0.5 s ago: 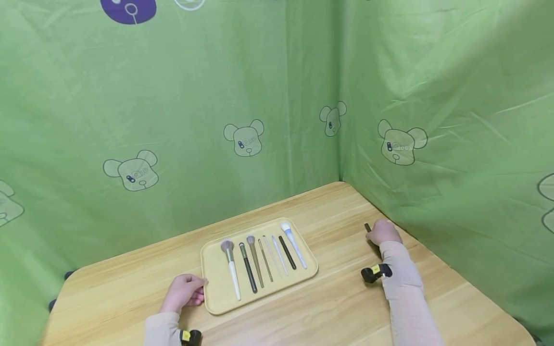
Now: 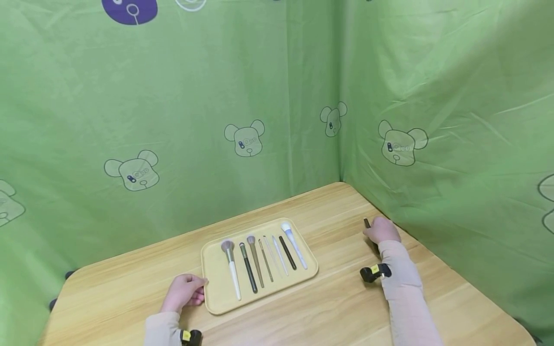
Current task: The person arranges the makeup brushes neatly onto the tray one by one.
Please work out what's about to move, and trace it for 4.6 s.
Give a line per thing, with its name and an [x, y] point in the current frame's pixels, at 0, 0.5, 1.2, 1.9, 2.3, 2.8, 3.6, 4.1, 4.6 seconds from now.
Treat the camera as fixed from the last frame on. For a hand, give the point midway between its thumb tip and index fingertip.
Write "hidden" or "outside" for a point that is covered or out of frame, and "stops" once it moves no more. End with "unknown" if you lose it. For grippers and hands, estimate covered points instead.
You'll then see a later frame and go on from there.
slim dark brown makeup brush: [372, 236] [365, 233] [346, 231] [314, 234] [289, 237] [257, 249] [223, 268] [217, 273] hidden
right hand: [381, 231] [374, 228] [357, 226] [326, 228] [300, 232] [269, 243] [236, 260] [230, 267] [226, 272]

